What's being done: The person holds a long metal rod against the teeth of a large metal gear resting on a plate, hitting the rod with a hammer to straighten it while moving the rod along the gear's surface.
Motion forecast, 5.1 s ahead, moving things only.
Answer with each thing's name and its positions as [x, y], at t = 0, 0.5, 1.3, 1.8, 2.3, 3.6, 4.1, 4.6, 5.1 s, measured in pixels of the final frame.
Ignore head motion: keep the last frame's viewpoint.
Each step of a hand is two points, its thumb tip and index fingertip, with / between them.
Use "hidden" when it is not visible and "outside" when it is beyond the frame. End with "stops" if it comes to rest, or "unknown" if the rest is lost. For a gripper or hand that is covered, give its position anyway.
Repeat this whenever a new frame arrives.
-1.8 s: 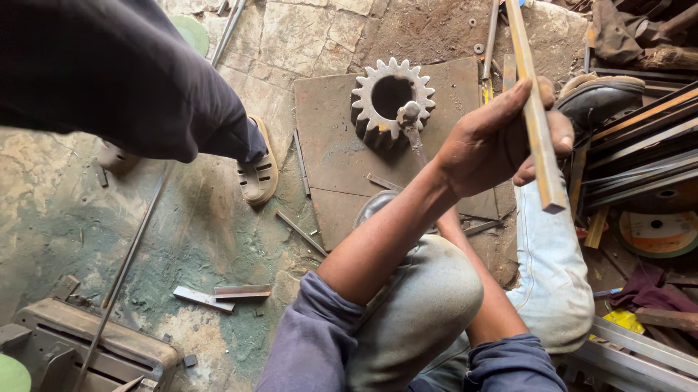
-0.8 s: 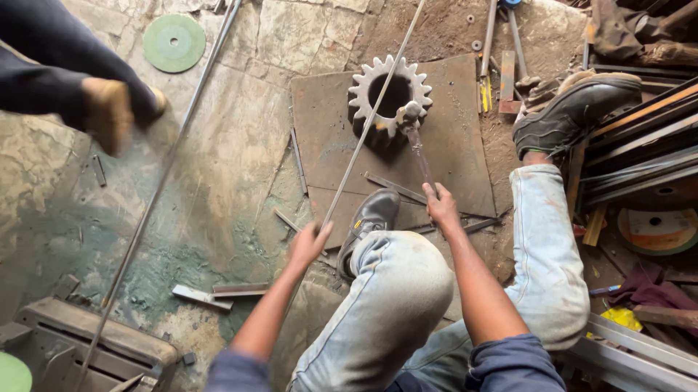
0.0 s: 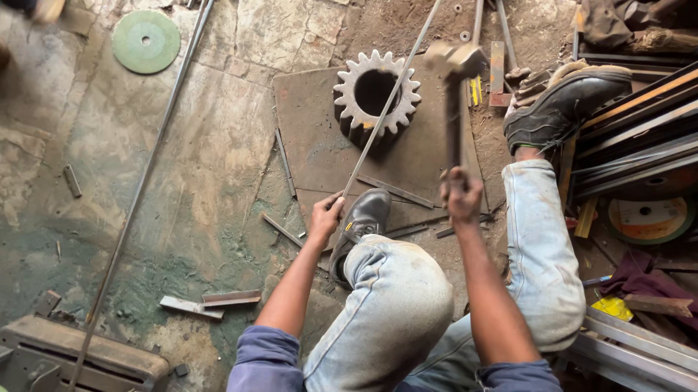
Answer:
long square metal rod: [383, 115] [384, 121] [385, 111] [417, 54] [506, 58] [388, 79] [391, 106] [390, 96] [411, 39]
metal hammer: [454, 114] [434, 116] [425, 136] [420, 142] [408, 107] [426, 143] [475, 100] [424, 118] [438, 164]
left hand: [343, 200]/[344, 193] [343, 207]/[343, 199] [322, 229]/[320, 219] [360, 178]/[356, 158] [480, 112]/[501, 127] [346, 180]/[345, 181] [338, 226]/[333, 229] [336, 228]/[333, 232] [353, 171]/[350, 170]
right hand: [457, 168]/[443, 178] [439, 156]/[432, 168] [432, 172]/[432, 184] [431, 180]/[433, 190] [428, 183]/[433, 186] [435, 175]/[432, 194] [466, 160]/[451, 172] [427, 156]/[431, 160] [442, 200]/[445, 207]

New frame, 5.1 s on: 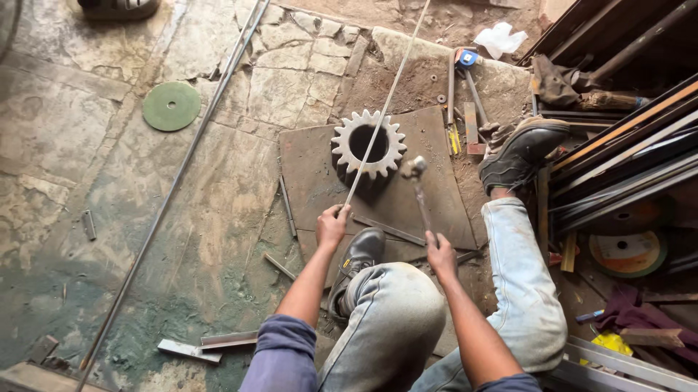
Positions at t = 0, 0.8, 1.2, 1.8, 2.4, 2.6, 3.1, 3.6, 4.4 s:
long square metal rod: [388, 100] [377, 110] [379, 90] [378, 75] [370, 71] [367, 72] [368, 72] [369, 71] [422, 64]
metal hammer: [421, 199] [446, 219] [459, 212] [460, 207] [454, 201] [451, 198] [453, 196] [454, 196] [454, 205]
left hand: [347, 207]/[345, 207] [320, 255]/[321, 255] [341, 212]/[342, 213] [336, 190]/[339, 191] [331, 193]/[330, 197] [329, 192]/[328, 196] [331, 190]/[329, 195] [331, 190]/[331, 193] [406, 171]/[396, 184]
right hand: [427, 230]/[431, 238] [436, 238]/[440, 237] [474, 234]/[478, 218] [479, 226]/[481, 222] [466, 208]/[467, 206] [462, 202]/[463, 200] [465, 203]/[466, 202] [464, 205]/[466, 201] [468, 225]/[470, 220]

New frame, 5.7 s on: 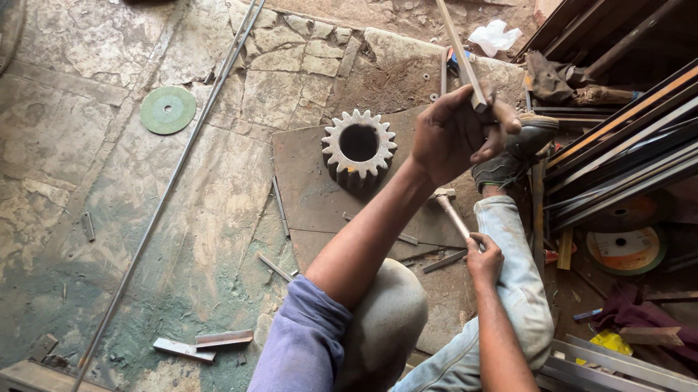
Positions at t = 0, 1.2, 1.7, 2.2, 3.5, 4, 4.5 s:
long square metal rod: [456, 44] [383, 83] hidden hidden [390, 114] [386, 122] [383, 119]
metal hammer: [456, 219] [458, 208] [452, 216] [446, 210] [437, 238] [436, 180] [411, 143]
left hand: [464, 86]/[489, 101] [346, 179]/[342, 185] unknown
right hand: [469, 238]/[472, 234] [456, 224]/[466, 217] [450, 231]/[456, 226] [442, 229]/[448, 225] [432, 251]/[428, 257] [430, 229]/[428, 224] [415, 194]/[416, 195]

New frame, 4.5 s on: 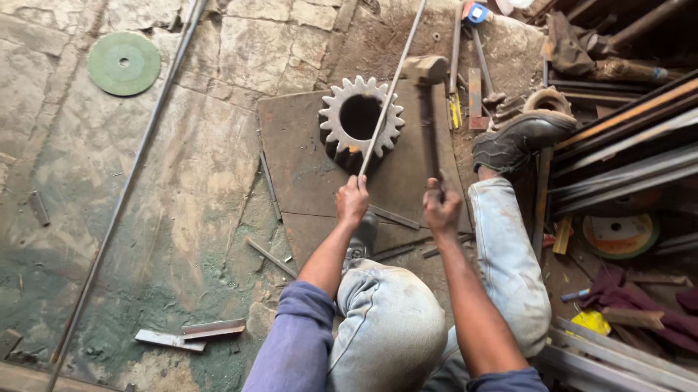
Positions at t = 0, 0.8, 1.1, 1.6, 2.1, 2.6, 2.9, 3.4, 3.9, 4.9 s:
long square metal rod: [393, 87] [410, 44] [459, 60] [560, 95] [558, 123] [568, 104] [576, 96] [485, 81] [366, 141] [385, 115]
metal hammer: [429, 122] [423, 197] [437, 202] [446, 213] [448, 211] [442, 214] [441, 217] [445, 217] [441, 212] [428, 217]
left hand: [364, 177]/[360, 187] [363, 170]/[357, 178] [426, 155]/[423, 170] [540, 150]/[550, 155] [542, 187]/[549, 184] [558, 157]/[581, 138] [580, 147]/[625, 115] [468, 141]/[517, 141] [315, 292]/[313, 297] [353, 187]/[350, 189]
right hand: [431, 182]/[430, 181] [426, 217]/[425, 217] [437, 223]/[431, 229] [434, 228]/[439, 217] [451, 226]/[444, 214] [445, 233]/[441, 218] [444, 236]/[442, 223] [451, 241]/[447, 229] [455, 236]/[446, 226] [430, 233]/[421, 247]

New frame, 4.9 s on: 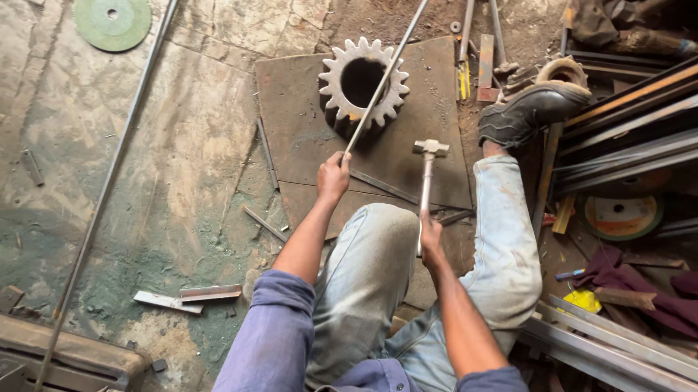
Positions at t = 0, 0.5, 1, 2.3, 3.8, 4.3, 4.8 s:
long square metal rod: [387, 74] [389, 80] [380, 97] [391, 103] [366, 106] [360, 130] [380, 90]
metal hammer: [426, 187] [425, 116] [460, 73] [405, 139] [408, 134] [408, 138] [419, 135]
left hand: [348, 152]/[346, 154] [342, 168]/[340, 169] [318, 215]/[317, 214] [368, 170]/[376, 180] [329, 206]/[323, 213] [328, 191]/[319, 201] [339, 159]/[341, 168]
right hand: [427, 204]/[417, 218] [424, 166]/[429, 159] [448, 143]/[447, 136] [414, 180]/[417, 181] [417, 174]/[419, 176] [419, 180]/[421, 180] [434, 173]/[424, 195]

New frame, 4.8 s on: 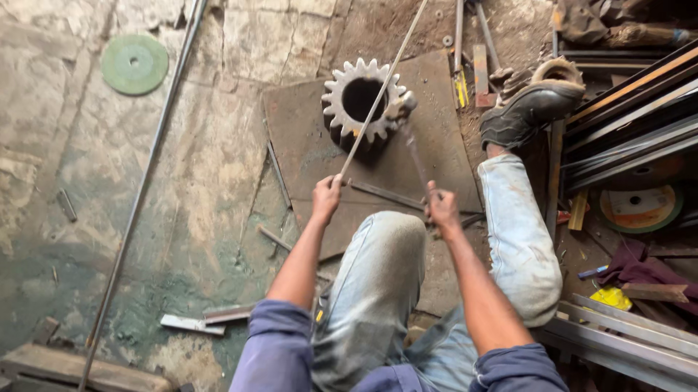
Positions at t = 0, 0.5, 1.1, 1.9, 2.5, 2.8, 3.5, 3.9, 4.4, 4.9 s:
long square metal rod: [373, 109] [353, 147] [322, 204] [379, 224] [287, 217] [298, 235] [294, 268] [296, 281] [318, 212] [355, 149]
metal hammer: [413, 147] [406, 119] [398, 135] [385, 108] [400, 143] [405, 143] [395, 115] [411, 102] [410, 150] [409, 182]
left hand: [340, 176]/[343, 184] [307, 234]/[310, 243] [291, 266]/[289, 267] [375, 164]/[364, 160] [279, 231]/[279, 216] [279, 276]/[274, 270] [261, 342]/[256, 337] [253, 373]/[249, 368] [287, 293]/[280, 285] [335, 232]/[336, 233]
right hand: [431, 182]/[424, 204] [420, 162]/[418, 173] [416, 165]/[423, 177] [409, 180]/[417, 190] [412, 177]/[413, 196] [420, 179]/[416, 200] [409, 149]/[414, 168] [420, 146]/[424, 157] [422, 186]/[430, 201] [423, 212]/[428, 227]

